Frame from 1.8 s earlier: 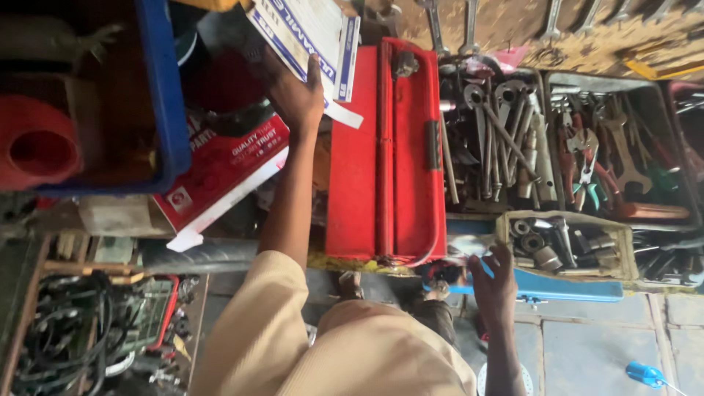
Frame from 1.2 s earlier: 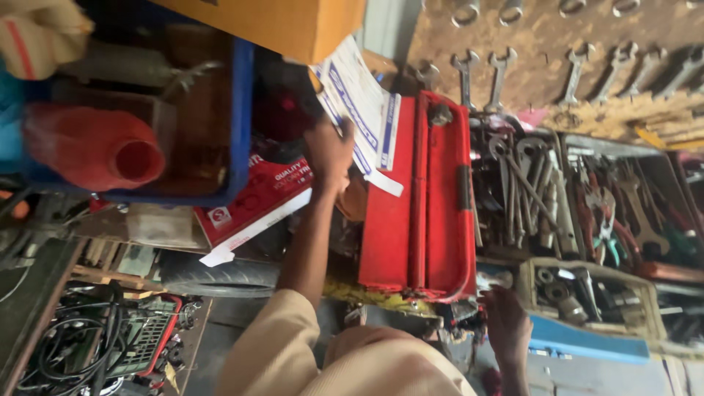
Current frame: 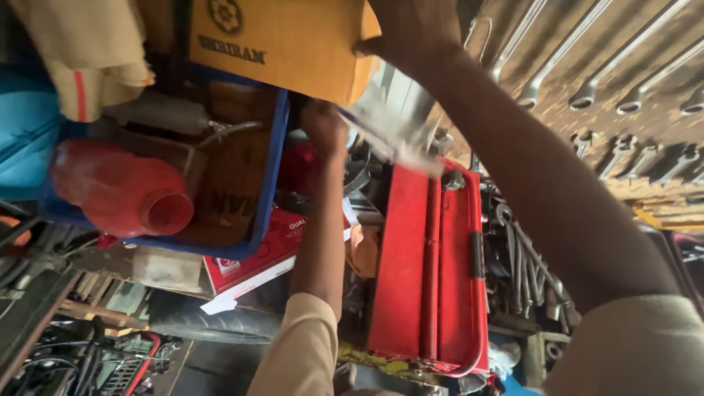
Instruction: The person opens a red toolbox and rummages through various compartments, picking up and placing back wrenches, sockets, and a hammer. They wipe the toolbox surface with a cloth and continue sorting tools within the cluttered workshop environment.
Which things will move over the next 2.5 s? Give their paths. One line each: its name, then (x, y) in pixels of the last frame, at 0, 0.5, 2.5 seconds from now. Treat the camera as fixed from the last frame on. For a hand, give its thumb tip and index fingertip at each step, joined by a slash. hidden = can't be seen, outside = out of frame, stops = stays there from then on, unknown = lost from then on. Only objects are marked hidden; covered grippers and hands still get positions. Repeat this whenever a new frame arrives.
flat white and blue carton: (391, 137) (410, 198) hidden
yellow Shriram cardboard box: (282, 49) (277, 48) (304, 60)
left hand: (332, 97)/(330, 98) (341, 192)/(336, 191) outside

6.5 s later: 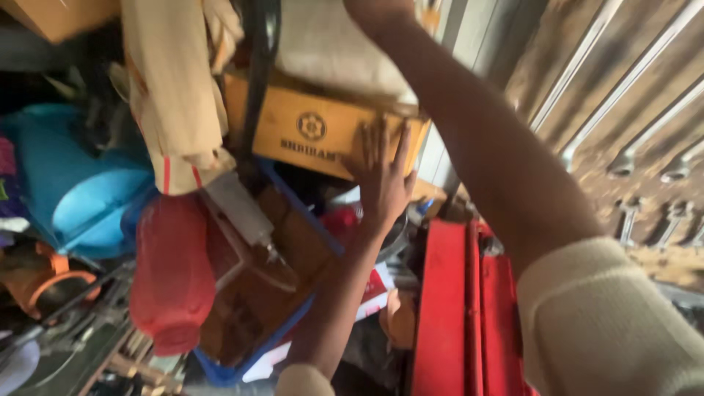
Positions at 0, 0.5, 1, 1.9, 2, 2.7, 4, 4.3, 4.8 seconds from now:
yellow Shriram cardboard box: (324, 130) (320, 136) (326, 133) (340, 168) (340, 168) (340, 168) hidden hidden hidden
white plastic can: hidden (337, 56) (355, 74) hidden hidden hidden hidden hidden hidden
red metal toolbox: (468, 314) (468, 314) (468, 314) (468, 314) (468, 314) (468, 314) (441, 301) (452, 314) (471, 319)
small dark metal part: (491, 246) (491, 246) (491, 246) (491, 246) (491, 246) (452, 223) hidden hidden hidden
left hand: (418, 169)/(407, 120) (410, 177)/(397, 130) (412, 182)/(405, 134) (455, 362)/(450, 320) (453, 359)/(449, 320) (454, 352)/(451, 325) (383, 331)/(389, 306) (385, 357)/(392, 332) outside/(428, 361)

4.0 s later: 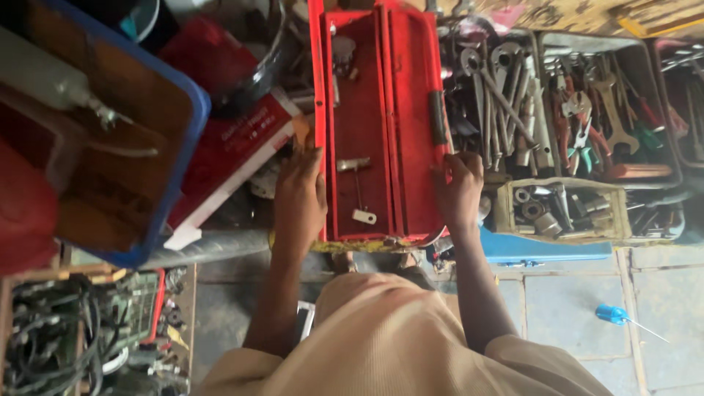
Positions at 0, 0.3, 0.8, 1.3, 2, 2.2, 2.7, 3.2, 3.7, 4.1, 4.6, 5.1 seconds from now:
red metal toolbox: (376, 123) (388, 137) (407, 138) (400, 138) (407, 134) (400, 135) (409, 120) stops
long-handled holder wrench with large pinned disc: (476, 88) (476, 88) (476, 88) (476, 88) (476, 88) (476, 88) (476, 88) (476, 88) (476, 88) (476, 89) (503, 84) (595, 162)
thin steel socket wrench rod: (508, 108) (508, 108) (508, 108) (508, 108) (508, 108) (508, 108) (480, 94) (480, 104) (486, 105) hidden hidden hidden
left hand: (320, 175)/(319, 146) (316, 206)/(315, 179) (407, 218)/(373, 193) (360, 213)/(344, 197) (425, 220)/(416, 205) (416, 213)/(410, 195) (419, 214)/(406, 191) (408, 204)/(395, 192) (407, 203)/(395, 193) (412, 205)/(399, 194) (405, 207)/(389, 197) (543, 244)/(511, 199)
right hand: (440, 166)/(446, 158) (439, 163)/(450, 157) (405, 195)/(396, 175) (389, 223)/(383, 198) (435, 201)/(438, 177) (476, 161)/(469, 153) (463, 120)/(484, 105) (459, 132)/(473, 128) (460, 132)/(478, 119) (459, 128)/(466, 121) (484, 99)/(479, 111) (508, 244)/(520, 226)

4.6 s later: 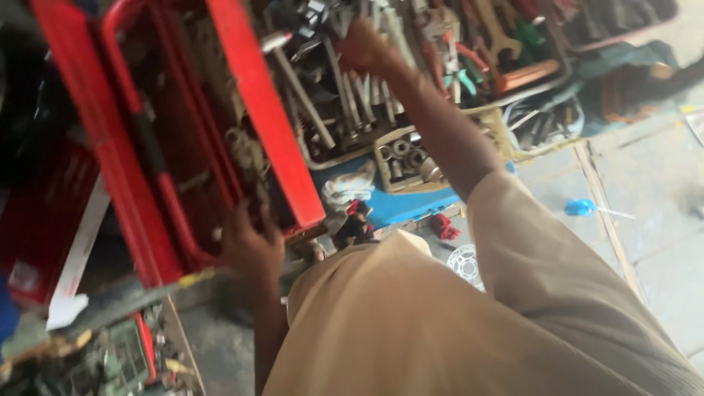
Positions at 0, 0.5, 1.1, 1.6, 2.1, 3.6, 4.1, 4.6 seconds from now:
red metal toolbox: (181, 132) (181, 132) (181, 132) (181, 132) (181, 132) (177, 156) (182, 147) (210, 136)
long-handled holder wrench with large pinned disc: (328, 35) (363, 113) (183, 250) (144, 307) (110, 291) (346, 168) (488, 223) (503, 215)
long-handled holder wrench with round head: (343, 23) (343, 23) (343, 23) (363, 32) (358, 14) (376, 144) (482, 219) (492, 214)
left hand: (264, 206)/(248, 200) (358, 213)/(320, 176) (195, 231)/(223, 239) (150, 296)/(193, 288) (161, 275)/(188, 268) (293, 165)/(269, 159) (284, 135)/(276, 144) (333, 107)/(326, 121)
right hand: (340, 51)/(344, 64) (371, 207)/(380, 184) (356, 57)/(359, 61) (340, 49)/(353, 44) (352, 20)/(360, 24) (368, 168)/(381, 140) (476, 226)/(490, 225) (488, 233)/(503, 231)

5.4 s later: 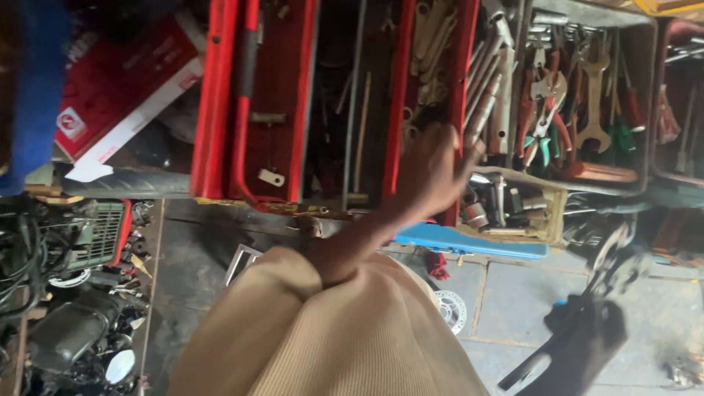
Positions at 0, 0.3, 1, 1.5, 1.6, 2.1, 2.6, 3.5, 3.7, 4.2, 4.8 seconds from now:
red metal toolbox: (336, 99) (349, 66) stops
long-handled holder wrench with large pinned disc: (603, 291) (553, 170) (184, 42) outside outside outside (357, 33) (327, 34) (330, 42) (338, 35) (346, 39)
long-handled holder wrench with round head: (596, 275) (535, 155) (376, 67) (346, 61) (344, 66) hidden hidden hidden hidden hidden hidden
left hand: (483, 152)/(460, 154) (533, 174)/(531, 169) (223, 44)/(226, 49) (80, 97)/(82, 90) (82, 95)/(85, 92) (271, 12)/(276, 7) (259, 62)/(275, 66) (166, 125)/(176, 122) (165, 119)/(177, 116) (153, 111)/(165, 109) (170, 103)/(185, 98)
right hand: (587, 276)/(598, 278) (541, 186)/(546, 198) (374, 56)/(372, 68) (341, 43)/(338, 52) (338, 50)/(339, 59) (334, 105)/(310, 99) (357, 99)/(369, 89) (334, 51)/(337, 38) (336, 64)/(334, 57) (339, 80)/(339, 71) (340, 124)/(333, 113)

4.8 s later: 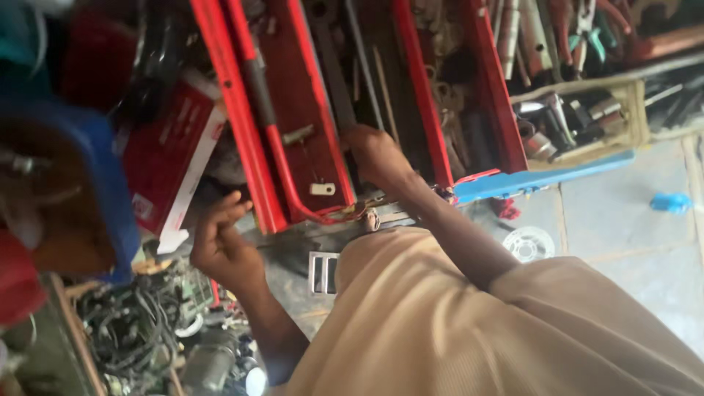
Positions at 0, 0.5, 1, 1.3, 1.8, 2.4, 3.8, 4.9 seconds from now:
red metal toolbox: (363, 99) (363, 99) (367, 91) (375, 86) (364, 120) stops
thick silver tubular box spanner: (532, 35) (532, 35) (532, 35) (532, 35) (495, 44) (574, 29) (423, 104) (423, 104)
left hand: (224, 221)/(234, 212) (365, 181)/(381, 185) (544, 166)/(536, 123) (538, 165)/(530, 129) (476, 170)/(458, 154) (412, 177)/(398, 166) (399, 185)/(390, 176) (485, 161)/(470, 153)
right hand: (363, 157)/(353, 149) (538, 142)/(526, 141) (564, 117)/(561, 113) (537, 99)/(546, 103) (489, 83)/(488, 74) (588, 64)/(562, 59) (442, 160)/(441, 135) (579, 137)/(571, 134)

